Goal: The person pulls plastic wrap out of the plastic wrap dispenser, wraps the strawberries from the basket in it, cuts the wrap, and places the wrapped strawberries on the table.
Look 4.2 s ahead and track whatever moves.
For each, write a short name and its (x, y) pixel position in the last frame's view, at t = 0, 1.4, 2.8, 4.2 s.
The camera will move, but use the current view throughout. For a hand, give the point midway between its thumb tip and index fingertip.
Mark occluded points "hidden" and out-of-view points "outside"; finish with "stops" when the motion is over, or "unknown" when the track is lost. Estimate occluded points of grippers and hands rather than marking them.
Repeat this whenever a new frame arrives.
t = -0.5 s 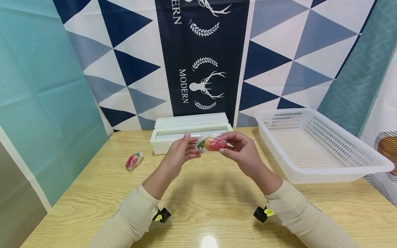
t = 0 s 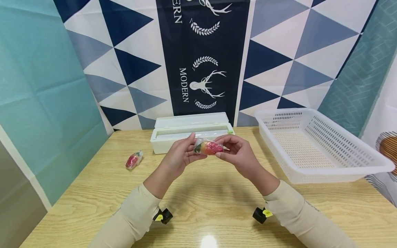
red strawberry in plastic wrap: (210, 147) (207, 147) (200, 157) (141, 169)
left hand: (207, 139) (209, 144) (210, 158) (150, 171)
right hand: (222, 149) (222, 145) (217, 152) (226, 170)

